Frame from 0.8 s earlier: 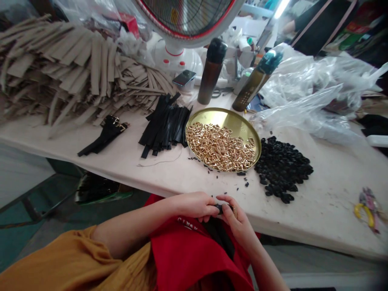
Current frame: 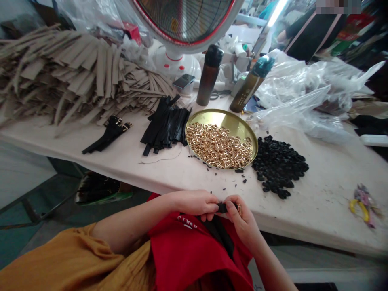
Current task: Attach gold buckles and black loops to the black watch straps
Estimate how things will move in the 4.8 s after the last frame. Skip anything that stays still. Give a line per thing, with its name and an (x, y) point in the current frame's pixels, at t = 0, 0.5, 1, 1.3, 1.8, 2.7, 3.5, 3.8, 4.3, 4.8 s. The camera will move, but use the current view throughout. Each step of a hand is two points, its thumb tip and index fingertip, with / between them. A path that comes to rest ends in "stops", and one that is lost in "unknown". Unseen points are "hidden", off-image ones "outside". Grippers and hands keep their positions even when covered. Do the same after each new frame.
black watch strap with gold buckle: (221, 208) (220, 205) (220, 204) (223, 206) (212, 177) (207, 174) stops
black watch strap: hidden hidden hidden hidden hidden (220, 188) (214, 195) (223, 179) (221, 190) (221, 200)
small black loop: hidden hidden hidden hidden hidden hidden (249, 179) (240, 181) (234, 189) (223, 200)
left hand: (218, 210)/(213, 219) (220, 209)/(214, 216) (221, 211)/(216, 218) (225, 210)/(218, 217) (209, 166)/(203, 164) (212, 194)/(213, 186) (222, 193)/(229, 189) (219, 185)/(226, 183) (220, 191)/(221, 193) (221, 202)/(214, 208)
right hand: (228, 202)/(225, 205) (230, 201)/(225, 205) (226, 201)/(219, 192) (230, 199)/(222, 190) (227, 179)/(227, 175) (240, 181)/(236, 180) (249, 178)/(251, 179) (243, 179)/(240, 175) (238, 190)/(237, 185) (224, 201)/(223, 198)

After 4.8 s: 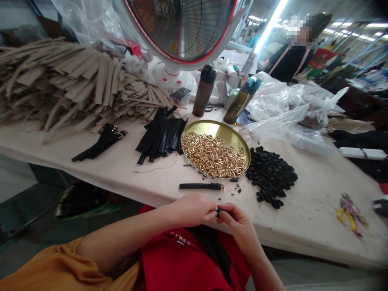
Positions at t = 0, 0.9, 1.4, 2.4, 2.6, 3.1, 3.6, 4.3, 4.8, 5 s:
black watch strap: (217, 212) (206, 183) (206, 189) (213, 186) (210, 184) (213, 200) (218, 202) (215, 204) (216, 208) (217, 211)
gold buckle: hidden hidden hidden (216, 179) (223, 183) (224, 196) (211, 201) (211, 202) (214, 209) (212, 212)
left hand: (217, 213)/(210, 220) (206, 187)/(205, 192) (203, 194)/(204, 198) (210, 190)/(210, 196) (207, 189)/(206, 196) (209, 202)/(210, 207) (215, 207)/(220, 201) (212, 208)/(209, 211) (214, 214)/(210, 218) (212, 216)/(209, 219)
right hand: (221, 213)/(218, 209) (229, 170)/(228, 170) (229, 171)/(228, 170) (221, 182)/(219, 175) (226, 183)/(223, 176) (226, 196)/(220, 185) (214, 206)/(210, 199) (214, 205)/(216, 207) (219, 206)/(222, 220) (216, 212)/(217, 222)

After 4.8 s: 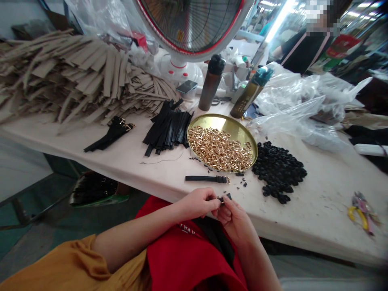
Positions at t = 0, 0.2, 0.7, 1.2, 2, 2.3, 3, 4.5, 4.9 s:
black watch strap: (222, 199) (222, 201) (222, 201) (224, 198) (225, 201) (229, 200) (226, 193) (223, 181) (224, 180)
left hand: (220, 204)/(216, 207) (217, 205)/(214, 209) (219, 205)/(215, 209) (220, 203)/(217, 207) (219, 206)/(215, 209) (224, 203)/(221, 207) (229, 195)/(225, 200) (228, 182)/(229, 185) (226, 184)/(224, 188)
right hand: (225, 197)/(227, 210) (222, 202)/(222, 212) (225, 200)/(228, 215) (226, 197)/(228, 208) (226, 200)/(223, 205) (229, 200)/(229, 203) (268, 186)/(267, 186) (236, 182)/(233, 181) (242, 183)/(241, 182)

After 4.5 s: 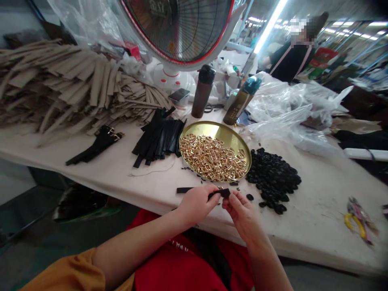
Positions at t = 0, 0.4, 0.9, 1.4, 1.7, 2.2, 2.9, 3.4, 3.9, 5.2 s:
black watch strap: (216, 194) (216, 193) (213, 195) (212, 204) (214, 204) (221, 207) (210, 223) (210, 225) (209, 222) (207, 251)
small black loop: (227, 194) (231, 195) (223, 197) (219, 203) (219, 204) hidden hidden hidden hidden hidden
left hand: (220, 196)/(221, 198) (218, 198)/(216, 202) (213, 202)/(215, 207) (211, 206)/(214, 209) (216, 206)/(219, 210) (214, 210)/(213, 203) (215, 233)/(213, 222) (212, 237)/(212, 224) (210, 229)/(212, 220) (202, 252)/(202, 263)
right hand: (229, 196)/(226, 194) (235, 197)/(234, 194) (225, 200)/(225, 198) (224, 204)/(222, 204) (224, 205)/(221, 202) (235, 206)/(224, 210) (223, 218)/(224, 223) (219, 221)/(218, 222) (217, 219)/(219, 222) (209, 257)/(212, 260)

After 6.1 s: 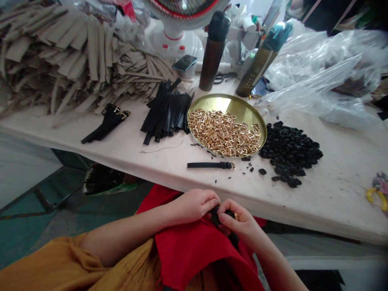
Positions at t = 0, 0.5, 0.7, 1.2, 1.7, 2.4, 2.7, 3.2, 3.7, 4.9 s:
black watch strap: (216, 212) (217, 208) (220, 209) (223, 206) (217, 203) (218, 211) (217, 209) (218, 210) (229, 183) (216, 168)
gold buckle: hidden (239, 210) (242, 213) (238, 211) (235, 210) (236, 218) (235, 218) (232, 221) hidden hidden
left hand: (218, 203)/(219, 209) (221, 214)/(218, 215) (222, 212)/(216, 218) (221, 209)/(218, 215) (218, 207)/(214, 213) (218, 212)/(213, 223) (217, 217)/(211, 223) (219, 217)/(212, 227) (230, 183)/(222, 189) (199, 189)/(200, 185)
right hand: (220, 214)/(224, 217) (226, 203)/(227, 208) (225, 207)/(228, 210) (224, 207)/(228, 209) (220, 200)/(219, 203) (222, 214)/(215, 204) (222, 209)/(217, 201) (219, 214)/(211, 202) (235, 177)/(228, 173) (250, 168)/(243, 167)

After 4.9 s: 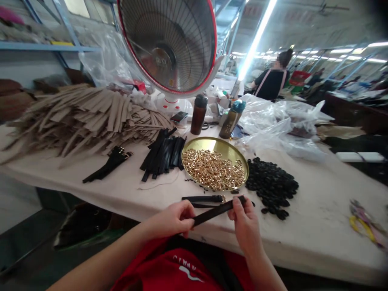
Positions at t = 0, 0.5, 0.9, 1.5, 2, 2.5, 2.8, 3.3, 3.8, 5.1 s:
black watch strap: (213, 213) (202, 230) (207, 226) (221, 215) (217, 221) (215, 225) (216, 221) (208, 193) (208, 188) (210, 202)
small black loop: (251, 204) (251, 204) (249, 204) (235, 215) (229, 217) (217, 224) hidden hidden hidden hidden
gold buckle: hidden hidden hidden hidden hidden hidden hidden hidden (217, 192) (215, 208)
left hand: (194, 224)/(195, 219) (217, 218)/(223, 218) (221, 217)/(228, 217) (217, 215)/(220, 225) (212, 226)/(214, 234) (215, 226)/(212, 234) (213, 224)/(220, 214) (206, 194)/(207, 201) (213, 193)/(212, 192) (213, 211)/(213, 208)
right hand: (235, 200)/(231, 200) (257, 201)/(256, 200) (247, 207)/(252, 208) (239, 214)/(236, 208) (234, 216)/(232, 216) (219, 227)/(218, 221) (224, 219)/(224, 218) (228, 175)/(229, 177) (219, 192)/(220, 196) (213, 211)/(211, 206)

